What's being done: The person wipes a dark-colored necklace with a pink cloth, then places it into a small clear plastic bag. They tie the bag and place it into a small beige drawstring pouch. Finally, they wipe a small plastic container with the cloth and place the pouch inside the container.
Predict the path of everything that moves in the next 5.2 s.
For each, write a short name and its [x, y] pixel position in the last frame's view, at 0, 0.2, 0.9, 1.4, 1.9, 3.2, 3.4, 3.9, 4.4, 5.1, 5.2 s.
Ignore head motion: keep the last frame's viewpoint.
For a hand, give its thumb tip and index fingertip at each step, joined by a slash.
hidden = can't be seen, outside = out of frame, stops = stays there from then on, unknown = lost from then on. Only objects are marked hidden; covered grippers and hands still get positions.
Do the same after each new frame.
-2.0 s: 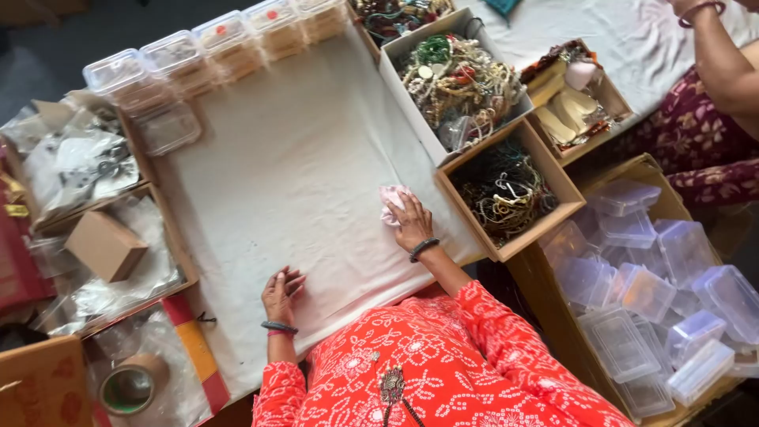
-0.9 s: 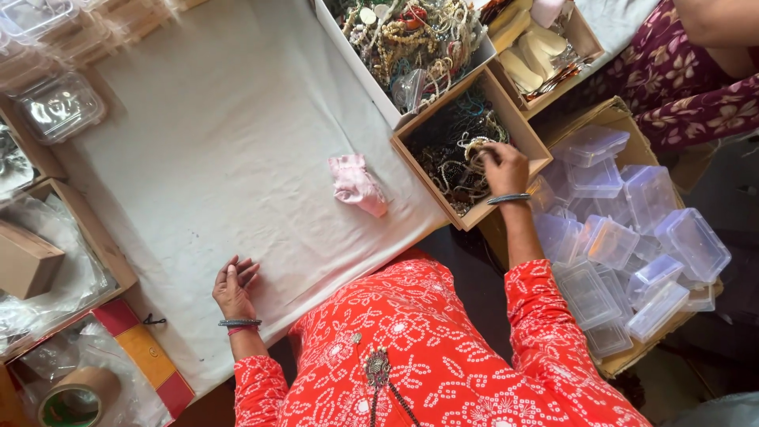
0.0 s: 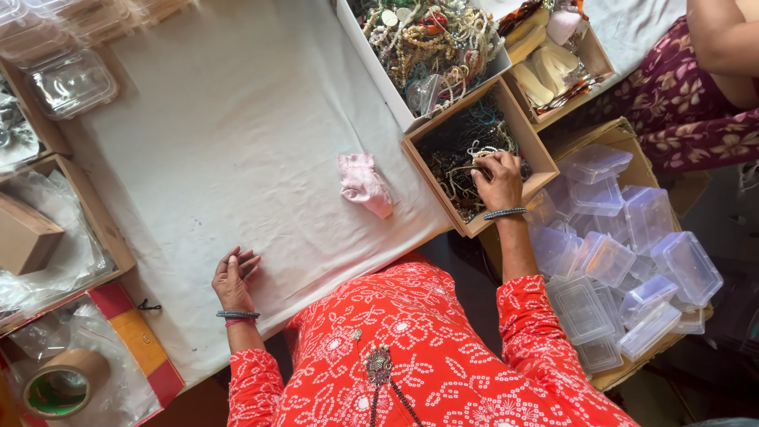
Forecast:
pink cloth: [364, 185] [364, 185] [364, 185] [364, 185] [364, 185] [364, 185] [364, 185] [364, 185] [350, 186] [246, 185] [237, 210]
dark cord necklace with pendant: [467, 168] [472, 167] [478, 128] [458, 131] [453, 138] [369, 144] [365, 150] [372, 180] [234, 165] [232, 206] [253, 178]
left hand: [232, 256]/[237, 247] [232, 256]/[238, 247] [232, 259]/[237, 249] [352, 197]/[340, 172] [436, 139]/[440, 134] [325, 123]/[331, 128] [302, 139]/[309, 142] [246, 163]/[255, 163] [223, 170]/[231, 161] [276, 234]/[254, 212] [273, 237]/[256, 216]
right hand: [473, 173]/[476, 161] [483, 164]/[486, 160] [526, 108]/[529, 102] [482, 117]/[478, 110] [464, 153]/[467, 129] [430, 145]/[429, 141] [499, 103]/[498, 105] [556, 113]/[556, 111] [360, 209]/[348, 178] [259, 205]/[246, 191] [256, 215]/[236, 207]

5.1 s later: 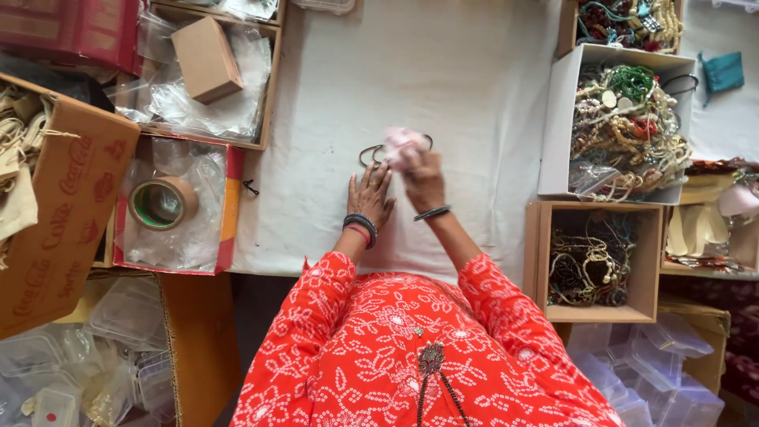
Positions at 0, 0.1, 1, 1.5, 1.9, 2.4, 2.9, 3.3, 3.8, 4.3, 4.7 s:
pink cloth: [403, 146] [379, 160] [404, 155] [406, 148] [420, 141] [499, 128] [406, 167] [456, 143] [500, 167] [505, 168] [507, 166]
dark cord necklace with pendant: [377, 154] [408, 144] [444, 132] [451, 139] [454, 139] [437, 146] [444, 149] [416, 163] [416, 167] [423, 159] [401, 152]
left hand: [392, 199]/[388, 170] [389, 200]/[386, 175] [397, 190]/[397, 165] [388, 188]/[396, 166] [386, 186]/[395, 170] [397, 181]/[395, 160] [386, 202]/[388, 179] [386, 194]/[388, 177] [380, 192]/[374, 187] [425, 163]/[425, 144] [403, 196]/[396, 176]
right hand: [407, 167]/[407, 150] [396, 173]/[388, 156] [419, 168]/[414, 151] [422, 161]/[412, 144] [427, 158]/[426, 142] [494, 146]/[494, 128] [418, 183]/[410, 168] [451, 161]/[450, 145] [491, 186]/[493, 164] stops

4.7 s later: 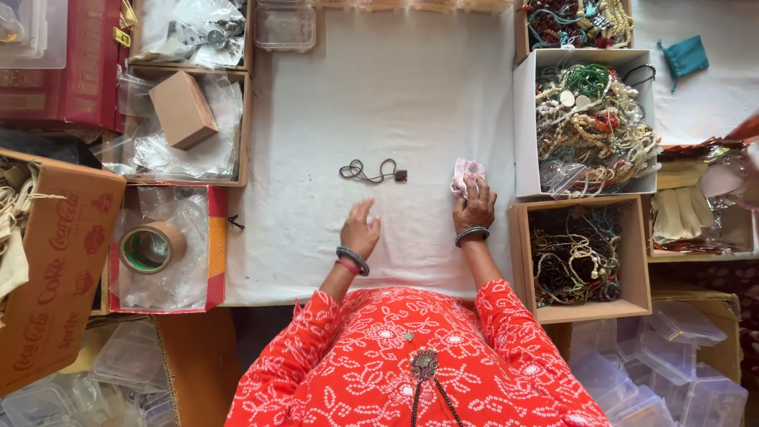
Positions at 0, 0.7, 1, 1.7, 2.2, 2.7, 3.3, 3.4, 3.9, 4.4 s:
pink cloth: [466, 176] [399, 162] [423, 162] [453, 184] [456, 187] [377, 184] [374, 162] [386, 139] [383, 155] [465, 155]
dark cord necklace with pendant: [374, 173] [372, 184] [374, 184] [378, 184] [394, 166] [378, 155] [381, 191] [383, 187] [384, 194] [384, 175]
left hand: [380, 216]/[371, 197] [371, 213]/[368, 186] [369, 215]/[367, 187] [359, 200]/[362, 198] [378, 170]/[375, 167] [394, 234]/[395, 210] [380, 243]/[381, 223] stops
right hand: [464, 196]/[465, 176] [413, 177]/[413, 159] [418, 181]/[419, 164] [456, 201]/[457, 181] [457, 206]/[458, 186] [392, 192]/[383, 180] [384, 169]/[373, 166] [391, 157]/[385, 147] [396, 166]/[390, 155] [419, 167]/[419, 149]

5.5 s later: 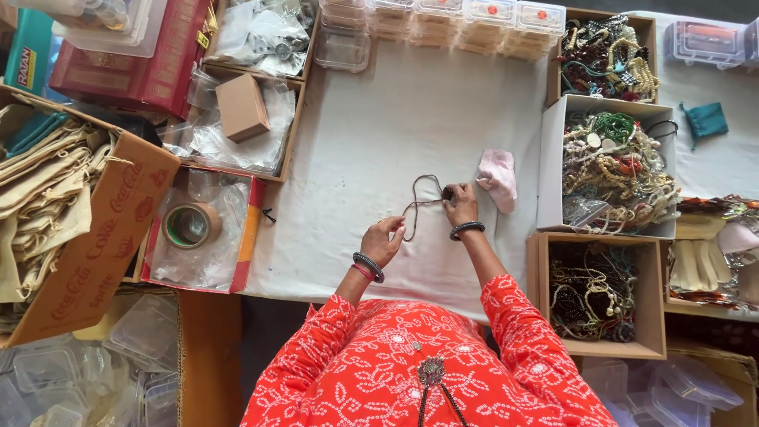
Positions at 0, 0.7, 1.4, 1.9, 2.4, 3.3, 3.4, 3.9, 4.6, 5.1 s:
dark cord necklace with pendant: [425, 200] [434, 210] [411, 194] [426, 215] [436, 224] [430, 197] [432, 199] [445, 193] [415, 204] [418, 204]
left hand: [404, 228]/[404, 220] [432, 212]/[439, 194] [388, 182]/[388, 181] [411, 203]/[414, 200] [423, 217]/[430, 219] [439, 216]/[437, 187] [436, 214]/[440, 201] [415, 212]/[430, 217] [387, 190]/[398, 183] [411, 201]/[423, 197]
right hand: [444, 201]/[448, 188] [436, 215]/[442, 188] [451, 215]/[450, 212] [458, 211]/[458, 205] [453, 201]/[454, 197] [438, 201]/[434, 193] [448, 186]/[446, 181] [483, 173]/[484, 167] [440, 228]/[439, 222] [419, 226]/[417, 220]

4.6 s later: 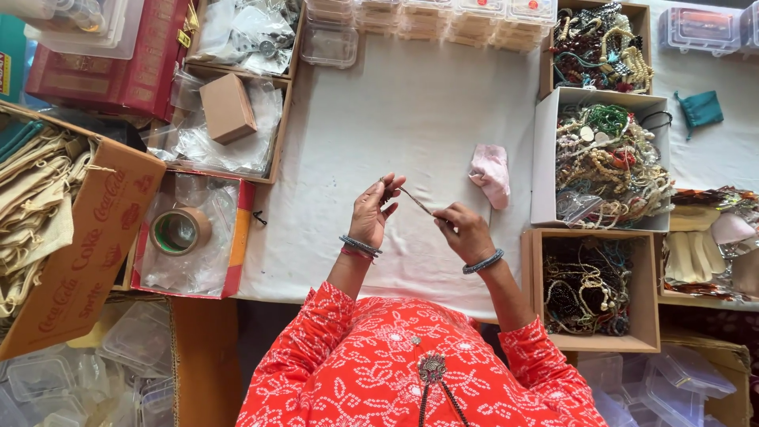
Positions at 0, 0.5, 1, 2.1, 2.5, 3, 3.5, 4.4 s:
dark cord necklace with pendant: [409, 197] [413, 197] [421, 206] [407, 209] [410, 207] [414, 215] [410, 208] [419, 188]
left hand: [381, 183]/[392, 176] [405, 193]/[417, 189] [415, 207]/[426, 207] [393, 196]/[401, 201] [398, 199]/[408, 200] [407, 205]/[413, 213] [411, 206]/[414, 207] [416, 191]/[413, 180]
right hand: [435, 221]/[435, 214] [414, 220]/[411, 214] [426, 194]/[426, 188] [423, 215]/[422, 210] [423, 214]/[423, 211] [440, 208]/[438, 207] [420, 229]/[416, 217] [426, 186]/[426, 184]

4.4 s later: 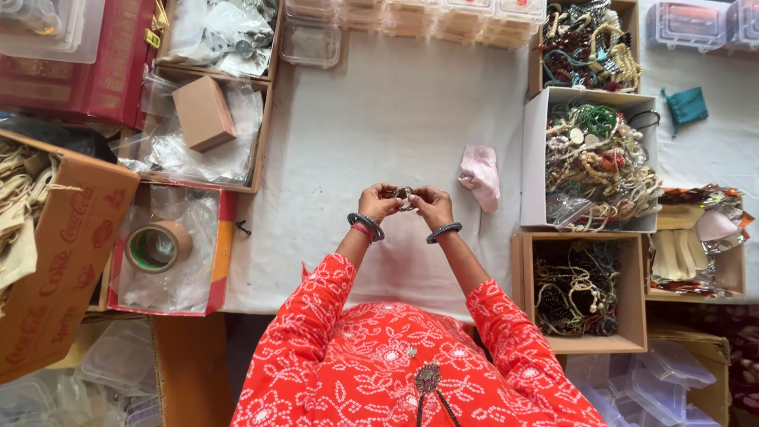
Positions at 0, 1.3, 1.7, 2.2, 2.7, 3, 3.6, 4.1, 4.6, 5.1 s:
small clear plastic bag: hidden hidden hidden [181, 287] [249, 249] [334, 240] [384, 235] [377, 234] [378, 220] [375, 217]
left hand: [400, 199]/[397, 187] [260, 262]/[267, 262] [122, 280]/[124, 276] [178, 285]/[175, 284] [233, 257]/[238, 256] [316, 231]/[322, 232] [371, 237]/[375, 241] [364, 235]/[366, 233] [359, 213]/[364, 215] [351, 210]/[356, 213]
right hand: [411, 194]/[410, 192] [420, 207]/[421, 199] [430, 204]/[427, 196] [432, 204]/[429, 199] [373, 212]/[373, 205] [352, 232]/[349, 228] [401, 229]/[403, 229] [398, 227]/[400, 228] [383, 232]/[384, 229] [374, 236]/[374, 234]

